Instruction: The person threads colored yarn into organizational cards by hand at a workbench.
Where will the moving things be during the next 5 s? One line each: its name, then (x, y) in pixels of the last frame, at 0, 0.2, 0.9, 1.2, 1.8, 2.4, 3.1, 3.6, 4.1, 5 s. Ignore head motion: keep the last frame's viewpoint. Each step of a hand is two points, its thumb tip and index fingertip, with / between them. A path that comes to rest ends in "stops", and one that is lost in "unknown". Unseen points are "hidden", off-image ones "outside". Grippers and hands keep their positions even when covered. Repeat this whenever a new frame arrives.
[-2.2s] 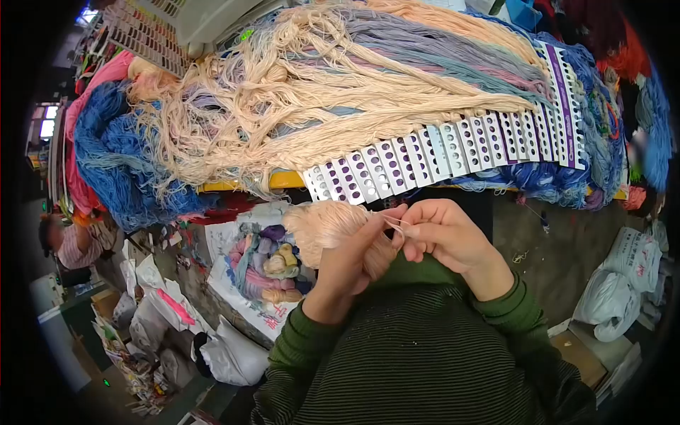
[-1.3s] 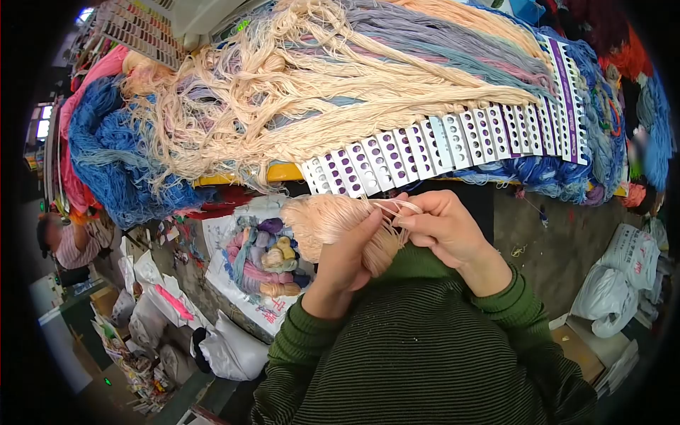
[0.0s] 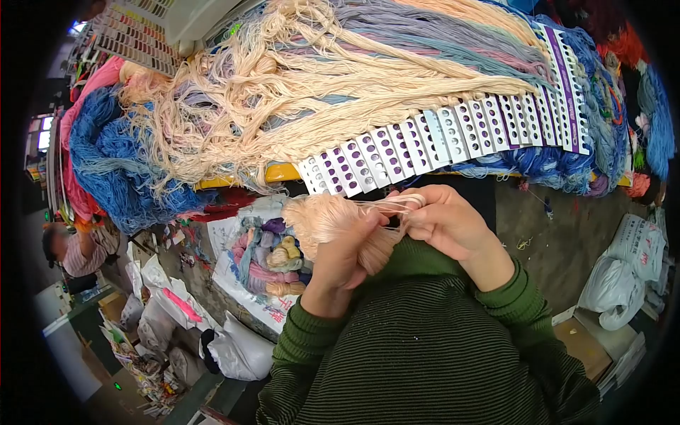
large peach yarn skein: (331, 221) (331, 220) (332, 221) (331, 222) (334, 224) (337, 229) (342, 232) (255, 226) (268, 170) (528, 81)
bunch of peach yarn strands: hidden hidden hidden hidden hidden hidden (407, 228) (508, 147) (610, 134) (596, 129)
white and purple thread card: (567, 88) (567, 88) (567, 88) (567, 88) (567, 88) (567, 88) (567, 88) (567, 88) (567, 88) (580, 69)
left hand: (368, 212)/(390, 202) (355, 203)/(390, 198) (355, 206)/(399, 200) (363, 209)/(397, 199) (378, 213)/(398, 204) (356, 214)/(400, 207) (389, 229)/(394, 247) (199, 235)/(202, 227) (244, 134)/(257, 128) (557, 101)/(558, 106)
right hand: (414, 209)/(406, 208) (413, 211)/(400, 207) (411, 214)/(406, 219) (400, 224)/(396, 229) (398, 231)/(392, 233) (399, 233)/(387, 230) (430, 250)/(426, 253) (651, 129)/(649, 133) (633, 84)/(631, 86) (571, 122)/(570, 102)

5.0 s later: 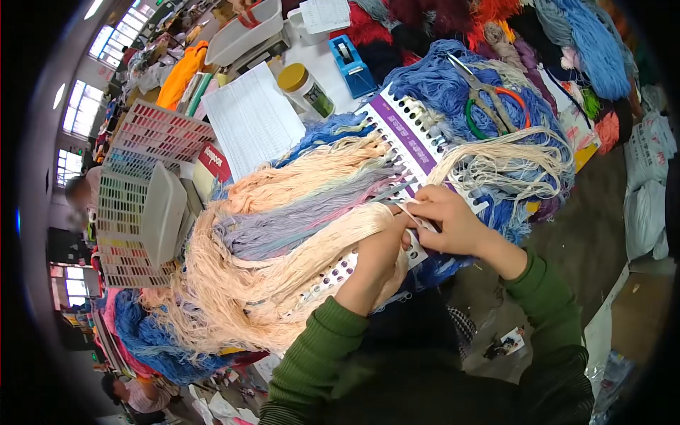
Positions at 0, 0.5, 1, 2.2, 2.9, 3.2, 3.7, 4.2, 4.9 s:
large peach yarn skein: (356, 226) (345, 220) (356, 208) (316, 229) (173, 335) (165, 386) (251, 380) (260, 377) (263, 381)
bunch of peach yarn strands: (499, 165) (505, 172) (507, 175) (372, 219) (324, 240) (324, 240) (324, 240) (324, 240) hidden
white and purple thread card: (412, 149) (416, 150) (419, 158) (423, 160) (410, 162) (393, 176) (392, 190) stops
left hand: (404, 213)/(409, 215) (375, 215)/(378, 218) (386, 210)/(393, 211) (349, 224)/(346, 219) (126, 354)/(127, 347) (153, 421)/(150, 412) (258, 378)/(278, 357) (265, 371)/(285, 355) (268, 377)/(288, 363)
right hand: (423, 229)/(411, 209) (421, 218)/(416, 202) (421, 203)/(411, 193) (407, 207)/(401, 206) (400, 221)/(393, 202) (387, 223)/(376, 210) (289, 372)/(288, 372) (295, 376)/(292, 375) (296, 370)/(295, 370)

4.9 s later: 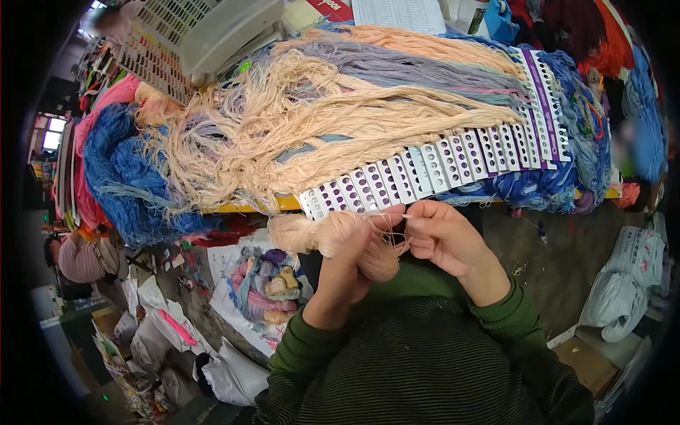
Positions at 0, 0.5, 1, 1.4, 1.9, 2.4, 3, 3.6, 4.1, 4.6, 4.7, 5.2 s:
large peach yarn skein: (338, 234) (336, 234) (336, 236) (336, 236) (336, 238) (342, 240) (336, 243) (334, 238) (238, 259) (496, 113) (507, 101) (516, 107)
bunch of peach yarn strands: hidden hidden hidden hidden hidden (399, 230) (396, 221) (407, 217) (508, 168) (607, 135) (604, 134) (599, 135)
left hand: (364, 224)/(396, 212) (359, 223)/(398, 214) (357, 224)/(395, 213) (354, 228)/(390, 217) (348, 224)/(392, 221) (382, 239)/(388, 218) (349, 236)/(387, 221) (327, 222)/(347, 217) (175, 283)/(173, 275) (515, 110)/(515, 108) (537, 117)/(536, 120) (543, 127)/(544, 132)
right hand: (415, 221)/(410, 223) (409, 223)/(400, 224) (392, 239)/(384, 237) (413, 224)/(405, 225) (398, 244)/(392, 244) (407, 241)/(396, 239) (408, 231)/(396, 232) (436, 207)/(426, 203) (641, 135)/(638, 134) (559, 114)/(558, 115) (556, 124)/(554, 123) (553, 146)/(553, 132)

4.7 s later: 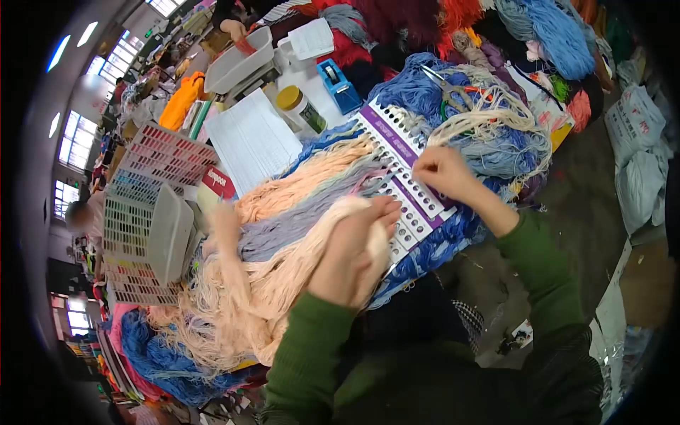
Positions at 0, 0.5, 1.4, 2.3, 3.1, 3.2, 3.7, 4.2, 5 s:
large peach yarn skein: (338, 221) (364, 202) (367, 193) (349, 202) (353, 196) (352, 197) (351, 198) (373, 186) (377, 193)
bunch of peach yarn strands: (483, 122) (481, 125) (485, 133) (482, 136) (483, 134) (481, 135) (480, 133) (485, 130) (472, 140)
left hand: (378, 205)/(386, 202) (408, 190)/(413, 193) (400, 188)/(405, 174) (367, 200)/(374, 200) (377, 190)/(378, 182) (374, 190)/(378, 186) (361, 201)/(372, 190) (398, 183)/(403, 182) (398, 196)/(407, 196)
right hand: (420, 173)/(418, 173) (424, 204)/(416, 189) (427, 182)/(421, 172) (425, 183)/(421, 175) (426, 181)/(422, 172) (426, 181)/(422, 171) (427, 182)/(422, 172) (429, 173)/(423, 167) (411, 200)/(403, 194)

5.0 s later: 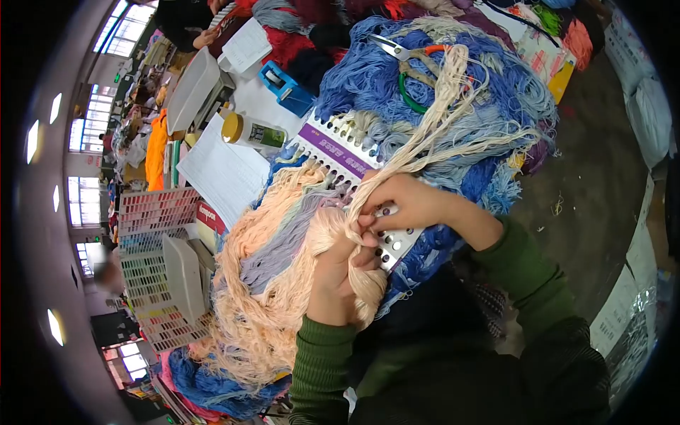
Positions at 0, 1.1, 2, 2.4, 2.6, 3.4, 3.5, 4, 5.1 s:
large peach yarn skein: (329, 231) (331, 225) outside outside outside outside outside outside hidden
bunch of peach yarn strands: (433, 138) (379, 193) (326, 235) stops
white and purple thread card: (348, 161) (350, 169) (365, 172) stops
left hand: (355, 228)/(368, 222) (361, 214)/(365, 218) outside outside outside outside outside outside (359, 310)/(362, 301)
right hand: (375, 224)/(365, 217) (373, 198)/(366, 192) (297, 370)/(251, 358) outside outside (343, 422)/outside (338, 416)/(322, 421) (333, 408)/(314, 405) (382, 186)/(383, 183)

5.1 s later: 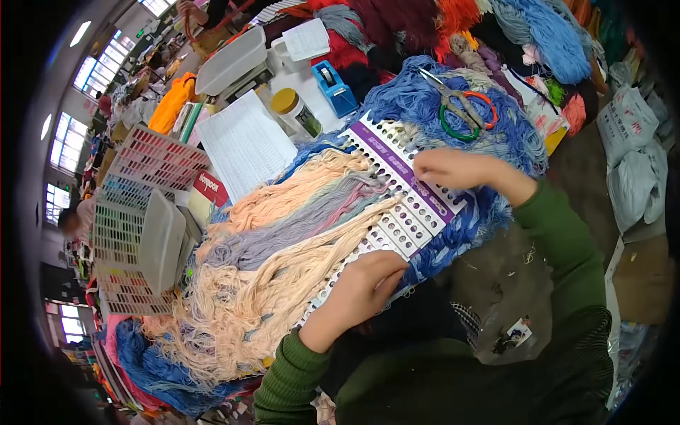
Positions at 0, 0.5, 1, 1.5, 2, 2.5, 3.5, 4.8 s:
bunch of peach yarn strands: (340, 228) (322, 244) (321, 243) (326, 246) (404, 250) (406, 245) (388, 244) (308, 238)
white and purple thread card: (402, 170) (402, 170) (391, 160) (390, 159) (391, 163) (390, 165) (395, 163) (403, 165)
left hand: (399, 275)/(404, 265) (397, 211)/(396, 211) (393, 203)/(394, 205) (384, 214)/(381, 208) (393, 266)/(395, 254) (377, 245)/(378, 235) (366, 240)/(361, 226) (209, 285)/(215, 281)
right hand: (428, 176)/(428, 175) (427, 172)/(423, 151) (417, 191)/(411, 191) (409, 204)/(410, 201) (414, 209)/(418, 206) (416, 201)/(418, 203) (415, 209)/(412, 193) (487, 80)/(480, 71)

